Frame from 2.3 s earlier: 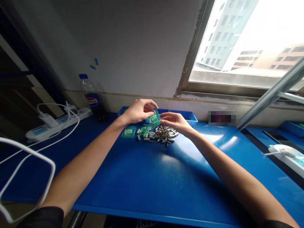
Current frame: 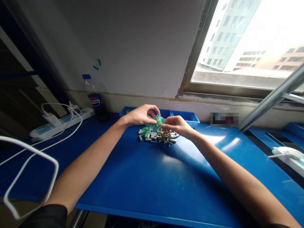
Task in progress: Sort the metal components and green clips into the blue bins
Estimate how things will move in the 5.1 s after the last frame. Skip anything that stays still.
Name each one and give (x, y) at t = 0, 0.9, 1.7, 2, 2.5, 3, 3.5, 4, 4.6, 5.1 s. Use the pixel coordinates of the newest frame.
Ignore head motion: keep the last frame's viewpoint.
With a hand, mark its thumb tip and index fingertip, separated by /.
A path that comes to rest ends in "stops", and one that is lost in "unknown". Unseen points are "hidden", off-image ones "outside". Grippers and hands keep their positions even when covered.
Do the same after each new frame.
small green plastic packet: (158, 123) (141, 112) hidden hidden hidden hidden hidden hidden hidden hidden
small green plastic packet: (146, 132) (146, 132) (148, 126) (154, 120) (160, 121) (140, 111) (138, 111) hidden hidden hidden
silver metal cylinder: (141, 138) (141, 138) (141, 138) (141, 138) (141, 138) (141, 138) (141, 138) (141, 138) (149, 131) (157, 125)
left hand: (159, 124)/(160, 116) (138, 115)/(139, 110) (144, 129)/(148, 127) (152, 119)/(153, 119) (159, 122)/(159, 119) (138, 114)/(136, 111) (134, 113)/(134, 112) (142, 129)/(144, 126) (138, 136)/(140, 133) (154, 128)/(155, 122)
right hand: (161, 128)/(163, 128) (162, 121)/(162, 122) (162, 122)/(161, 123) (161, 124)/(162, 120) (161, 123)/(163, 123) (162, 121)/(163, 123) (162, 121)/(162, 123) (161, 126)/(162, 127) (161, 126)/(161, 129) (161, 125)/(161, 126)

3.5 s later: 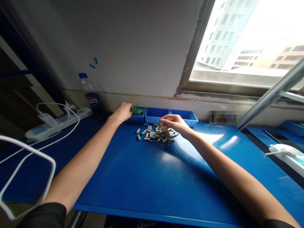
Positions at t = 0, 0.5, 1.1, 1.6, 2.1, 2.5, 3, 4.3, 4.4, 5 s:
silver metal cylinder: (139, 137) (139, 137) (147, 130) (155, 124) (158, 123) (167, 117) (160, 115) hidden hidden hidden
left hand: (132, 112)/(132, 111) (141, 128)/(142, 126) (136, 135)/(138, 133) (152, 127)/(153, 121) (159, 126)/(156, 120) (145, 124)/(149, 122) (142, 127)/(146, 126) (150, 127)/(153, 125) (150, 128)/(152, 127) (145, 128)/(150, 127)
right hand: (160, 120)/(160, 122) (159, 125)/(160, 127) (159, 125)/(160, 128) (159, 125)/(160, 125) (161, 122)/(160, 121) (166, 117)/(166, 116) (167, 117)/(166, 115) (165, 117)/(164, 112) (164, 117)/(163, 113) (164, 117)/(163, 115)

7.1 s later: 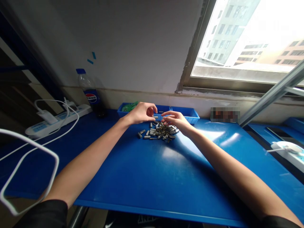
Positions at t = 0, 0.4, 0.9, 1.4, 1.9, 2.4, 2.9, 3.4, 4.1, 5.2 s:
silver metal cylinder: (156, 118) (159, 118) (162, 116) hidden hidden hidden hidden hidden hidden hidden
silver metal cylinder: (140, 135) (140, 135) (140, 135) (140, 135) (140, 135) (140, 135) (140, 136) (150, 120) (159, 115) hidden
left hand: (156, 121)/(156, 115) (161, 121)/(159, 114) (155, 126)/(156, 120) (142, 132)/(149, 128) (157, 118)/(158, 112) (161, 120)/(160, 113) (141, 141)/(145, 131) (147, 124)/(152, 122) (161, 117)/(158, 114) (144, 131)/(150, 129)
right hand: (163, 118)/(161, 116) (162, 119)/(160, 117) (163, 118)/(162, 115) (165, 115)/(163, 112) (162, 118)/(161, 115) (162, 118)/(160, 116) (165, 114)/(165, 110) (164, 116)/(163, 113) (163, 118)/(161, 116) (166, 114)/(165, 113)

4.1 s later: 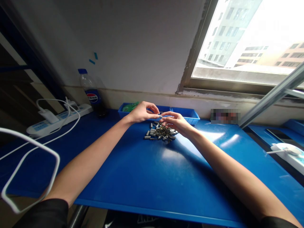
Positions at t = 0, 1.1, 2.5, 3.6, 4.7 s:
silver metal cylinder: (147, 137) (147, 137) (147, 137) (160, 116) hidden
left hand: (162, 118)/(159, 115) (145, 131)/(151, 130) (148, 137)/(150, 132) (159, 120)/(161, 114) (149, 136)/(153, 134)
right hand: (163, 119)/(161, 116) (167, 115)/(166, 113) (167, 114)/(167, 111) (164, 118)/(163, 116) (166, 114)/(166, 114)

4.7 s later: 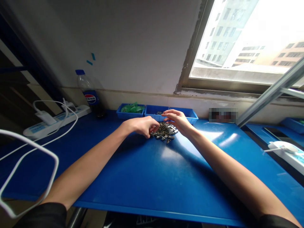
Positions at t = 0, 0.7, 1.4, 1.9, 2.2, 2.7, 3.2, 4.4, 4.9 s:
left hand: (148, 136)/(152, 134) (165, 128)/(166, 119) (155, 132)/(156, 132) (155, 128)/(156, 127) (163, 126)/(162, 122) (158, 125)/(161, 123) (151, 125)/(153, 124) (173, 124)/(170, 122) (164, 125)/(167, 125)
right hand: (165, 115)/(164, 114) (166, 126)/(164, 125) (181, 121)/(181, 115) (178, 123)/(177, 122) (173, 127)/(170, 123) (176, 123)/(175, 117) (178, 123)/(178, 115) (173, 126)/(171, 124) (179, 120)/(180, 111)

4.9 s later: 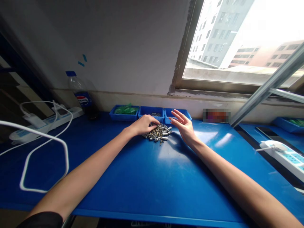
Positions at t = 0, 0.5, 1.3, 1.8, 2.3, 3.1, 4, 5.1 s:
small metal screw: hidden hidden (159, 121) (165, 124) (167, 119) hidden hidden hidden
left hand: (157, 127)/(160, 127) (156, 128)/(160, 129) (159, 123)/(160, 122) (166, 127)/(162, 125) (155, 125)/(157, 126) (153, 125)/(153, 125) (159, 127)/(159, 126) (162, 123)/(160, 122)
right hand: (172, 121)/(173, 112) (170, 124)/(170, 116) (171, 124)/(170, 119) (167, 126)/(166, 123) (170, 123)/(169, 119) (171, 123)/(170, 119) (168, 125)/(167, 122) (167, 126)/(166, 122)

